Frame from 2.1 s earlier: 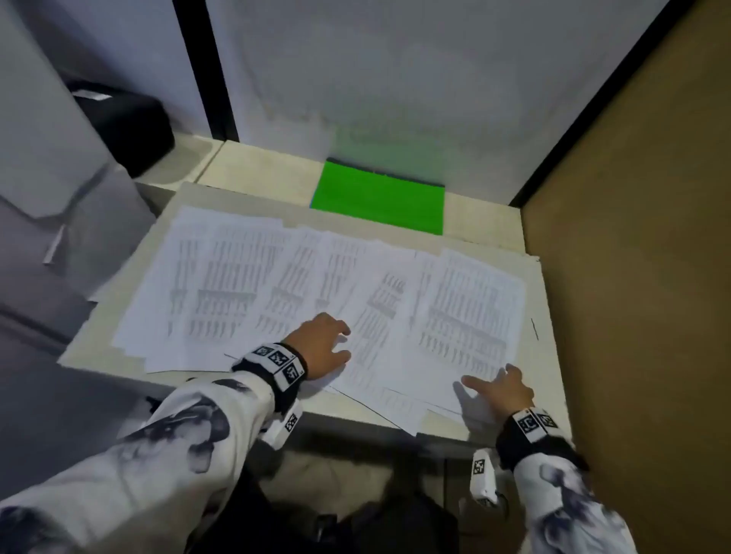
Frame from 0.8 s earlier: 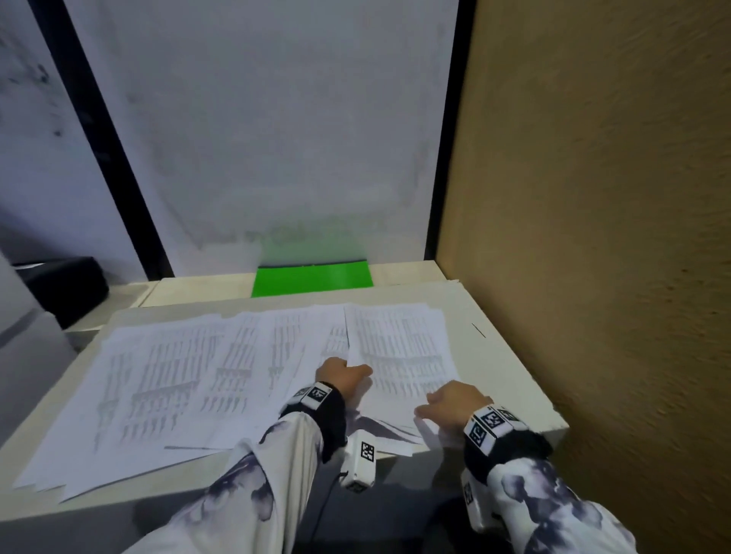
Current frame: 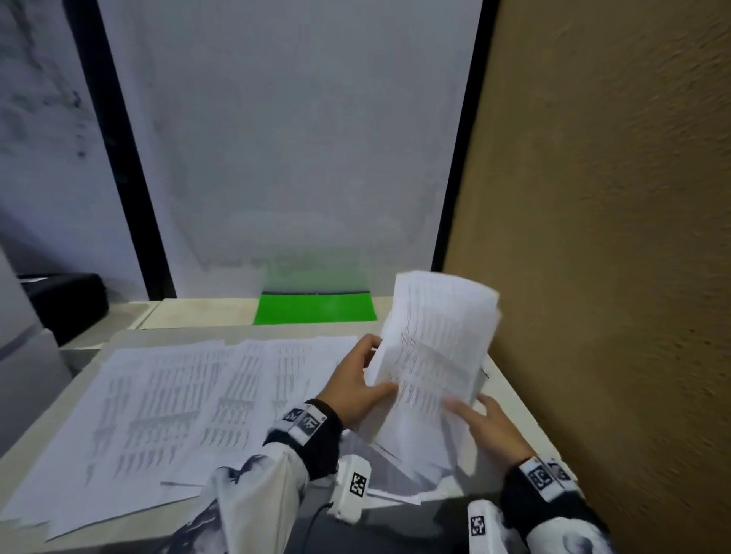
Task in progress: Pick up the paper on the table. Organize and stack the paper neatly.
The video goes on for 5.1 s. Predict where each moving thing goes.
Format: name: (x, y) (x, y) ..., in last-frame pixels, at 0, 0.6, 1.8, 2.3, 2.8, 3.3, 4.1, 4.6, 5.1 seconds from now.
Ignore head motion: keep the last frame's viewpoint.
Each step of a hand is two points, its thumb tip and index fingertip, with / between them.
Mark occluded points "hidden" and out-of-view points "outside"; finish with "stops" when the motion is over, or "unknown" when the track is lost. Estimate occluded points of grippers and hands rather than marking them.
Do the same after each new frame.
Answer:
stack of printed white paper sheets: (432, 368) (393, 337) (412, 415) (405, 426) (386, 364) (359, 352) (368, 350) (400, 385) (375, 416)
left hand: (394, 384)/(387, 354) (342, 332)/(334, 312) (327, 423)/(308, 374) (363, 418)/(367, 400) (351, 373)/(347, 326) (307, 326)/(308, 309) (308, 377)/(318, 362) (283, 409)/(242, 388) (300, 413)/(273, 385)
right hand: (447, 397)/(455, 391) (421, 349)/(424, 334) (448, 443)/(437, 428) (440, 440)/(433, 423) (431, 387)/(420, 371) (393, 372)/(395, 357) (409, 371)/(403, 355) (432, 420)/(419, 405) (424, 439)/(406, 427)

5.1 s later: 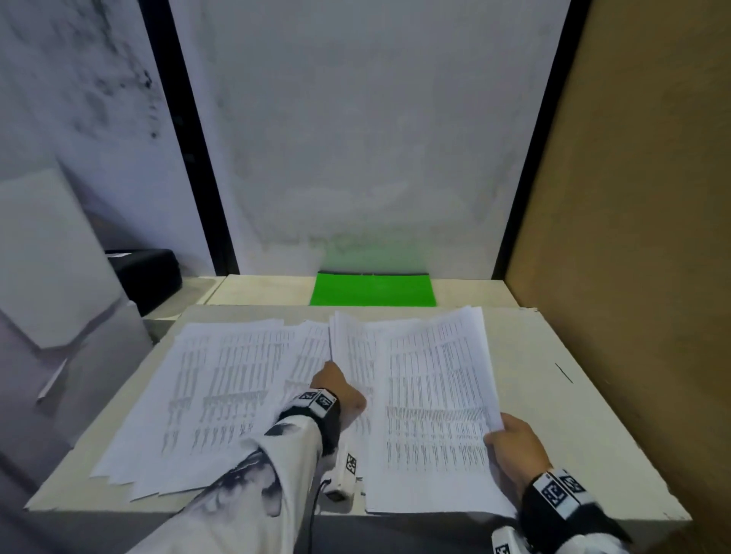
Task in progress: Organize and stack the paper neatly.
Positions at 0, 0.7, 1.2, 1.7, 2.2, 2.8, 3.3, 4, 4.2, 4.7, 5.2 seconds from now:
stack of printed white paper sheets: (434, 409) (423, 392) (409, 436) (411, 435) (411, 429) (409, 433) (409, 430) (400, 425) stops
left hand: (357, 402)/(329, 370) (370, 362)/(381, 354) (318, 405)/(278, 371) (325, 395)/(302, 363) (346, 400)/(328, 369) (317, 323)/(318, 303) (359, 383)/(347, 363) (244, 396)/(172, 361) (252, 395)/(182, 351) (237, 407)/(208, 405) (244, 356)/(249, 338)
right hand: (494, 446)/(472, 430) (451, 413)/(437, 389) (445, 444)/(439, 419) (448, 451)/(436, 422) (449, 451)/(440, 418) (449, 450)/(437, 420) (467, 398)/(445, 410) (448, 444)/(440, 427) (448, 442)/(437, 424) (447, 446)/(436, 427) (449, 448)/(440, 428)

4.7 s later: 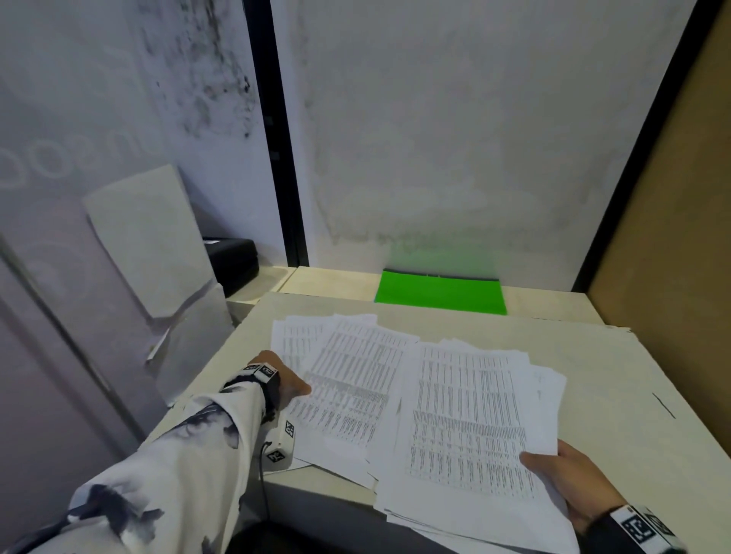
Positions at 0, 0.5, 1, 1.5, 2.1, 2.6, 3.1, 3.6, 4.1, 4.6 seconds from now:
stack of printed white paper sheets: (468, 434) (470, 435) (466, 456) (461, 427) (460, 428) (465, 425) (473, 451) (462, 446) (470, 449) (480, 385)
left hand: (310, 392)/(284, 386) (320, 345)/(325, 327) (395, 340)/(398, 332) (354, 397)/(311, 354) (334, 401)/(297, 359) (318, 361)/(304, 321) (428, 301)/(426, 257) (422, 422)/(397, 387) (426, 426)/(407, 414) (446, 396)/(421, 365)
right hand: (521, 465)/(508, 443) (523, 468)/(512, 445) (535, 436)/(519, 440) (525, 461)/(514, 444) (524, 463)/(511, 443) (527, 469)/(515, 450) (531, 461)/(523, 456) (516, 463)/(509, 438) (507, 470)/(500, 440) (508, 411)/(491, 375)

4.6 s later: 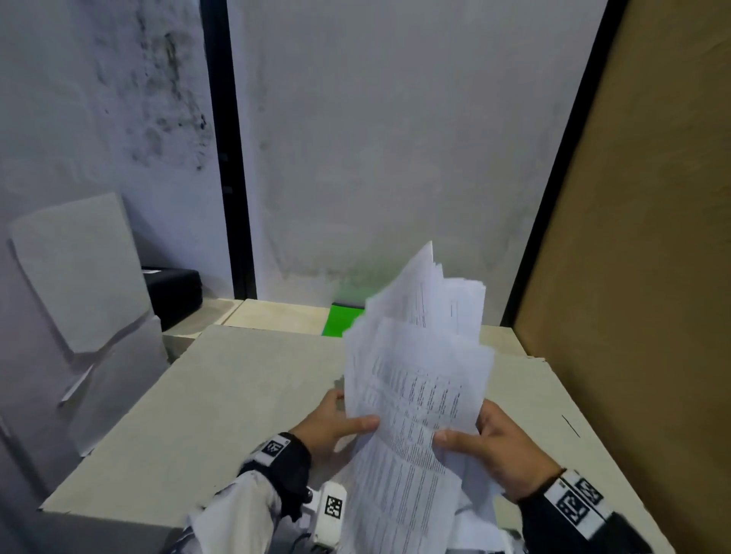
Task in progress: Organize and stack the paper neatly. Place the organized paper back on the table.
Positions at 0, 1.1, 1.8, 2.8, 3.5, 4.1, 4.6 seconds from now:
stack of printed white paper sheets: (413, 411) (411, 360) (402, 378) (395, 390) (392, 381) (341, 428) (244, 413)
left hand: (383, 424)/(362, 396) (353, 342)/(341, 311) (351, 371)/(343, 350) (345, 375)/(341, 353) (329, 434)/(338, 414) (275, 483)/(299, 477) (159, 452)/(181, 441)
right hand: (435, 433)/(422, 401) (446, 362)/(445, 350) (444, 404)/(450, 371) (438, 397)/(441, 369) (430, 456)/(424, 420) (396, 493)/(386, 478) (279, 490)/(271, 476)

